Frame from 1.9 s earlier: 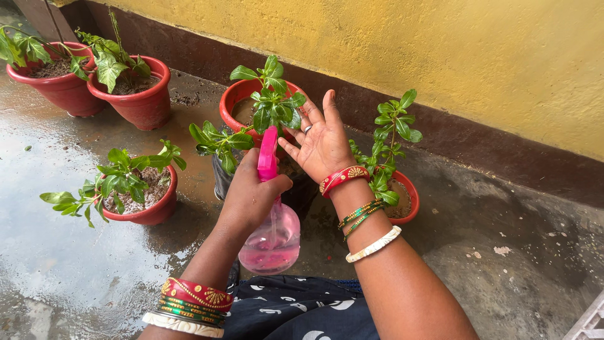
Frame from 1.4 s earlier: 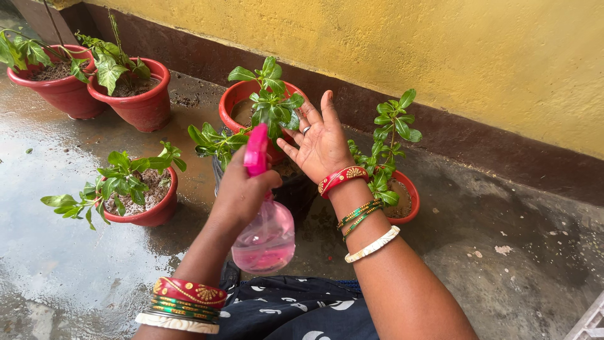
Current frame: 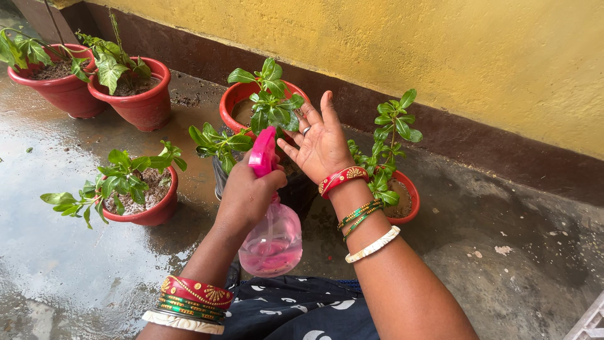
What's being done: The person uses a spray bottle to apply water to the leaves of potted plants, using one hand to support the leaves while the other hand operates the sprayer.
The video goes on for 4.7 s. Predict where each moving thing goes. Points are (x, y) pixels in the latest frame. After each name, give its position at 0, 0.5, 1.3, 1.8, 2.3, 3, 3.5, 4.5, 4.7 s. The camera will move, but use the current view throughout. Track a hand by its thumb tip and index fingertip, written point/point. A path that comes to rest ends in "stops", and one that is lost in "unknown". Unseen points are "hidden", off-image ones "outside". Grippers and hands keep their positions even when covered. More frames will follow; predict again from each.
pink spray bottle: (269, 210) (259, 199) (269, 205) (262, 202) (259, 198) (259, 201) (265, 201) (265, 206) (269, 205)
left hand: (281, 177)/(274, 163) (269, 168)/(255, 151) (277, 172)/(268, 160) (273, 171)/(258, 150) (271, 172)/(255, 146) (270, 173)/(257, 148) (274, 172)/(265, 147) (270, 169)/(264, 156) (276, 172)/(270, 156)

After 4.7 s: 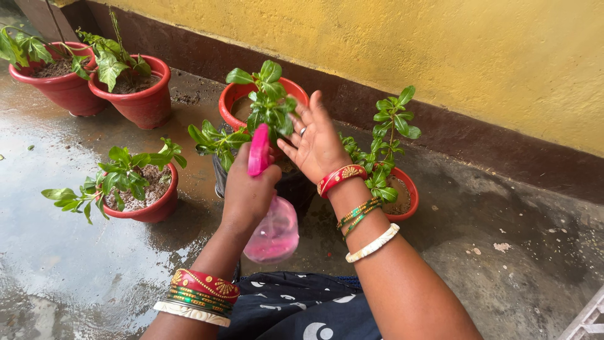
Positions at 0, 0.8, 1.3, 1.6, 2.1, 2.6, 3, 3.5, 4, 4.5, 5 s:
pink spray bottle: (268, 202) (269, 187) (302, 162) (318, 165) (335, 160) (335, 169) (340, 173) (341, 173) (338, 172) (339, 172) (334, 173)
left hand: (274, 170)/(269, 154) (289, 150)/(257, 136) (273, 159)/(275, 158) (286, 158)/(300, 164) (300, 161)/(307, 165) (241, 149)/(242, 156) (235, 141)/(236, 145) (233, 135)/(236, 136) (236, 130)/(242, 128) (235, 134)/(234, 132) (208, 149)/(220, 151)
right hand: (321, 95)/(286, 98) (262, 192)/(262, 145) (299, 158)/(306, 120) (301, 160)/(323, 117) (315, 144)/(332, 109) (314, 152)/(325, 122) (319, 156)/(330, 127) (322, 157)/(332, 128) (318, 156)/(325, 129) (321, 155)/(329, 127) (310, 158)/(316, 127)

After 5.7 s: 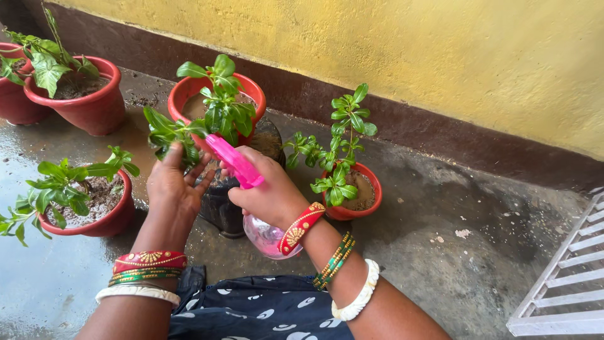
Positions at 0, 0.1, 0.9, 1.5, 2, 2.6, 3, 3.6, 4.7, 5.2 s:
pink spray bottle: (259, 202) (258, 201) (242, 210) (245, 215) (252, 206) (252, 209) (264, 200) (268, 195) (263, 193) (252, 196)
left hand: (171, 145)/(182, 144) (184, 147)/(183, 146) (164, 143)/(163, 139) (141, 133)/(167, 130) (132, 124)/(163, 127) (165, 123)/(166, 123) (123, 165)/(163, 169) (189, 122)/(202, 121) (143, 128)/(149, 136) (130, 143)/(143, 155)
right hand: (230, 191)/(222, 164) (229, 190)/(221, 160) (211, 201)/(204, 169) (215, 203)/(206, 172) (227, 193)/(219, 175) (227, 194)/(221, 178) (240, 180)/(237, 154) (249, 183)/(244, 168) (243, 177)/(234, 151) (227, 178)/(216, 147)

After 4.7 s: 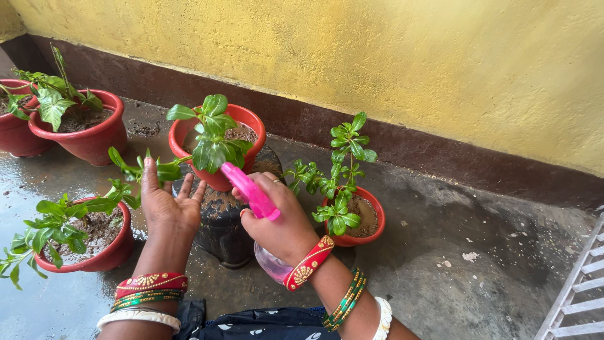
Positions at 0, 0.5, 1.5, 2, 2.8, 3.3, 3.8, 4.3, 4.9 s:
pink spray bottle: (267, 227) (257, 230) (256, 233) (254, 236) (256, 237) (254, 233) (254, 233) (256, 233) (266, 231)
left hand: (148, 161)/(154, 167) (134, 176)/(147, 186) (141, 158)/(176, 151) (170, 160)/(188, 154) (169, 158)/(181, 150) (153, 158)/(181, 153) (157, 160)/(181, 154) (135, 167)/(168, 153) (168, 199)/(221, 191)
right hand: (247, 211)/(238, 185) (232, 213)/(220, 182) (230, 221)/(223, 203) (226, 224)/(217, 193) (229, 222)/(220, 201) (224, 218)/(218, 188) (224, 219)/(216, 188) (228, 219)/(222, 190) (243, 206)/(236, 184)

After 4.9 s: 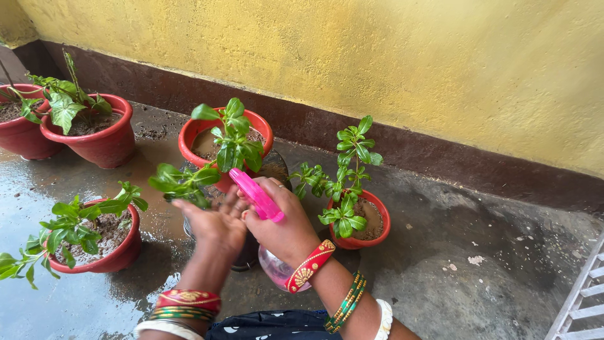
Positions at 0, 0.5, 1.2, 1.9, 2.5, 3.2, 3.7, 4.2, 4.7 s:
pink spray bottle: (273, 232) (281, 230) (282, 229) (289, 228) (281, 230) (253, 245) (254, 240) (258, 237) (259, 236)
left hand: (176, 201)/(227, 194) (195, 159)/(212, 152) (216, 170)/(215, 161) (189, 166)/(208, 164) (156, 171)/(179, 181) (174, 169)/(174, 164) (166, 165)/(169, 160) (166, 161)/(179, 156) (180, 156)/(173, 155)
right hand: (251, 208)/(243, 186) (255, 211)/(253, 185) (255, 208)/(254, 183) (260, 208)/(261, 181) (250, 211)/(248, 182) (219, 229)/(216, 202) (226, 225)/(220, 197) (237, 218)/(228, 197) (234, 219)/(228, 194)

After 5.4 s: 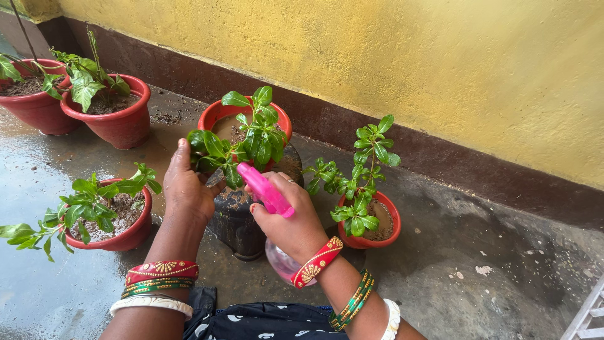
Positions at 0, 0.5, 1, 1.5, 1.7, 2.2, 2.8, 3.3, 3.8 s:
pink spray bottle: (279, 227) (286, 226) (294, 226) (305, 221) (308, 219) (310, 220) (312, 220) (306, 215) (298, 218)
left hand: (181, 141)/(196, 142) (163, 162)/(204, 160) (174, 154)/(222, 152) (218, 145)/(227, 144) (237, 150)/(234, 149) (245, 147)/(250, 141) (251, 153)/(252, 149) (213, 129)/(180, 118) (238, 132)/(236, 115)
right hand: (254, 207)/(252, 185) (259, 206)/(260, 184) (274, 206)/(266, 193) (282, 201)/(279, 183) (289, 199)/(284, 190) (286, 196)/(289, 172) (289, 198)/(285, 186) (281, 192)/(282, 170) (273, 196)/(272, 176)

